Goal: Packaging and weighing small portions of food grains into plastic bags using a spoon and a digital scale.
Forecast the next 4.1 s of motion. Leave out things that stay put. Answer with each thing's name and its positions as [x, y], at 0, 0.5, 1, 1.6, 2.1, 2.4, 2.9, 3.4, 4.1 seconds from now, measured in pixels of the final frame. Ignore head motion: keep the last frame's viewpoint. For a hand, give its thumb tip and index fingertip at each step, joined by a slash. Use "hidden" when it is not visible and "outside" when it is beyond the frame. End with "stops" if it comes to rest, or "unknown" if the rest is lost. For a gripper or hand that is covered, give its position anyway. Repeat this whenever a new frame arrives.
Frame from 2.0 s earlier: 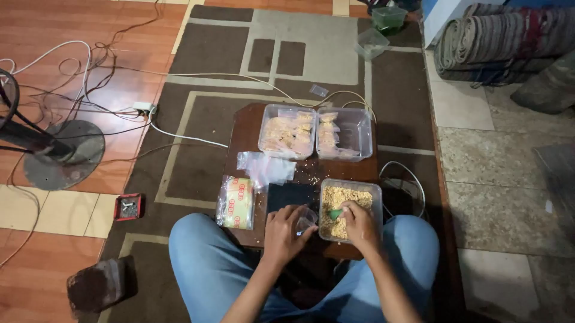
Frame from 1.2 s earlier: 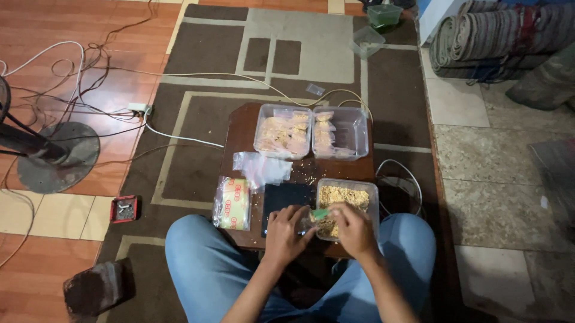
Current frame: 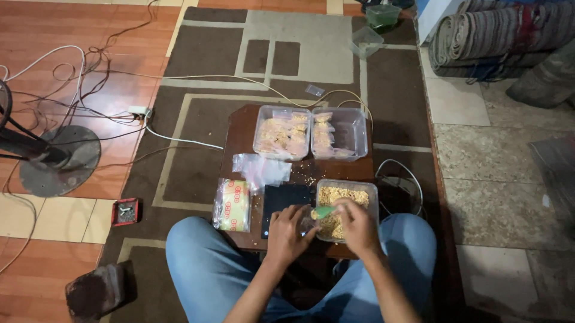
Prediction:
green plastic spoon: [330, 210] [356, 202] [366, 209] [360, 209] [353, 211] [339, 211] [343, 209] [331, 206] [348, 201]
small clear plastic bag: [306, 223] [289, 212] [295, 207] [295, 208] [299, 209] [306, 212] [306, 215] [308, 216] [296, 207]
left hand: [319, 231]/[309, 210] [296, 221]/[286, 201] [303, 217]/[292, 192] [299, 217]/[290, 193] [303, 218]/[300, 197] [308, 227]/[305, 200] [314, 229]/[308, 206] [314, 229]/[309, 206] [300, 219]/[295, 191]
right hand: [340, 206]/[332, 204] [371, 203]/[360, 203] [382, 207]/[372, 207] [375, 209]/[366, 209] [364, 209]/[356, 208] [344, 206]/[339, 207] [355, 203]/[347, 204] [344, 201]/[335, 202] [364, 202]/[354, 201]

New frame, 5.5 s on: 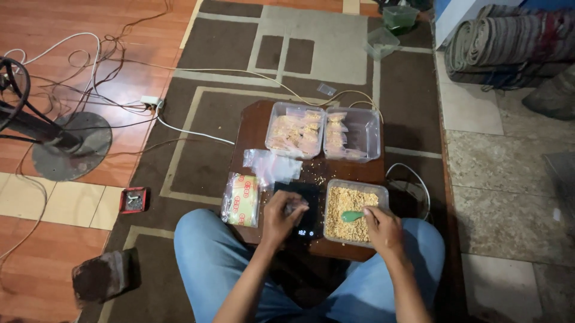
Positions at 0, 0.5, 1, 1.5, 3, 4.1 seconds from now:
green plastic spoon: [358, 214] [346, 214] stops
small clear plastic bag: [296, 206] [326, 245] [307, 250] [307, 261] [307, 314] hidden
left hand: [309, 209]/[300, 199] [326, 245]/[323, 244] [305, 256]/[305, 257] [304, 265]/[300, 270] [301, 314]/[287, 312] [307, 322]/outside
right hand: [365, 211]/[362, 209] [321, 251]/[323, 237] [310, 250]/[309, 255] [307, 266]/[309, 263] outside [318, 321]/outside

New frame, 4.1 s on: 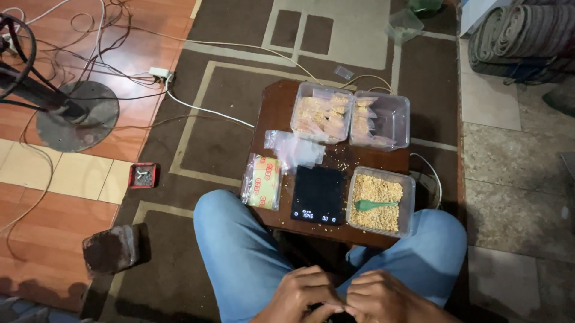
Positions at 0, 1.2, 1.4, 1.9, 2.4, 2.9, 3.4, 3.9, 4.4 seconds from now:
small clear plastic bag: hidden [341, 301] [344, 300] [345, 280] [380, 114] [379, 124] [379, 133] stops
small clear plastic bag: hidden hidden hidden hidden hidden hidden hidden [298, 138] [306, 177]
left hand: [345, 309]/[338, 311] [346, 301]/[335, 301] [341, 299]/[331, 298] [314, 274]/[315, 278] [230, 180]/[224, 185] [233, 180]/[226, 185] [235, 181]/[231, 184] [235, 182]/[232, 184] [253, 189]/[247, 189]
right hand: [348, 307]/[368, 311] [349, 309]/[367, 307] [355, 309]/[372, 305] [359, 279]/[373, 287] [387, 121]/[382, 116] [342, 134]/[337, 130] [292, 156]/[297, 145] [290, 159]/[297, 144] [306, 180]/[307, 176]

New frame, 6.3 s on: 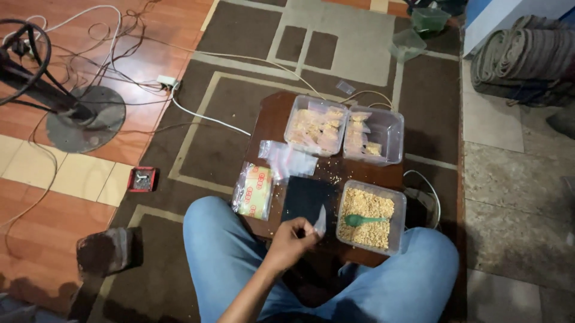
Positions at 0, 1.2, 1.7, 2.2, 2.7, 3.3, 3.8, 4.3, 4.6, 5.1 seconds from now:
green plastic spoon: [364, 220] [364, 220] [364, 220] [364, 220] [364, 220] [364, 220] [358, 209] [357, 213] [365, 209] [357, 212]
small clear plastic bag: [320, 222] [335, 231] [332, 233] [340, 246] [334, 253] [321, 232] [311, 224] [329, 226] [341, 222] [353, 213]
left hand: [317, 235]/[311, 242] [332, 238]/[337, 231] [329, 236]/[328, 233] [336, 255]/[346, 241] [338, 268]/[342, 245] [327, 247]/[327, 227] [318, 237]/[314, 213] [336, 239]/[334, 217] [347, 236]/[343, 217] [362, 224]/[359, 204]
right hand: [418, 284]/[418, 281] [336, 239]/[343, 227] [340, 240]/[344, 225] [342, 250]/[342, 248] [336, 268]/[337, 258] [388, 213]/[397, 201] [368, 207]/[365, 204] [370, 205]/[366, 210] [383, 202]/[376, 205] [376, 208]/[371, 205]

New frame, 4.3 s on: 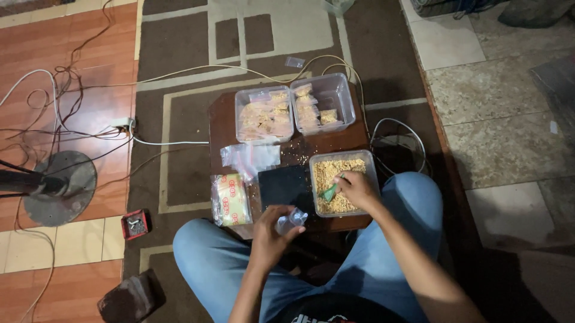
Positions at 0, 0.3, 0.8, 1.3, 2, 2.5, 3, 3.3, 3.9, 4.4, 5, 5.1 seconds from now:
small clear plastic bag: [291, 221] [301, 212] [310, 199] stops
left hand: [302, 230]/[293, 210] [312, 223]/[302, 207] [323, 206]/[313, 188] [317, 209]/[304, 191] [320, 206]/[310, 192] [314, 209]/[304, 191] [317, 212]/[309, 194] [318, 208]/[310, 190] [317, 209]/[307, 191] [321, 211]/[313, 190] [316, 210]/[308, 192] [316, 211]/[308, 191]
right hand: [336, 180]/[335, 186] [346, 173]/[342, 178] [331, 186]/[325, 185] [334, 179]/[330, 180] [332, 187]/[324, 186] [333, 182]/[330, 185] [351, 173]/[345, 178] [334, 187]/[328, 187] [345, 176]/[342, 182] [338, 183]/[331, 185] [336, 179]/[334, 185] [342, 176]/[339, 183]

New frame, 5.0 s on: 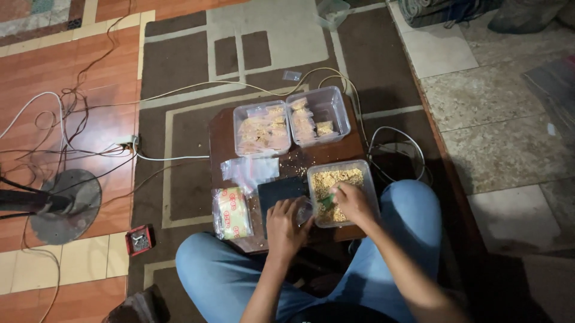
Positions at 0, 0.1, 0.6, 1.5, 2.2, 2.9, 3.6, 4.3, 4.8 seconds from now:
green plastic spoon: [331, 199] [335, 195] [323, 199] [340, 194] [321, 202] [340, 193] [333, 189] stops
right hand: [333, 189]/[332, 195] [339, 186]/[337, 192] [332, 192]/[324, 193] [345, 184]/[340, 189] [330, 197]/[323, 199] [346, 184]/[341, 189] [336, 185]/[330, 186] [344, 182]/[338, 186] [337, 183]/[331, 185]

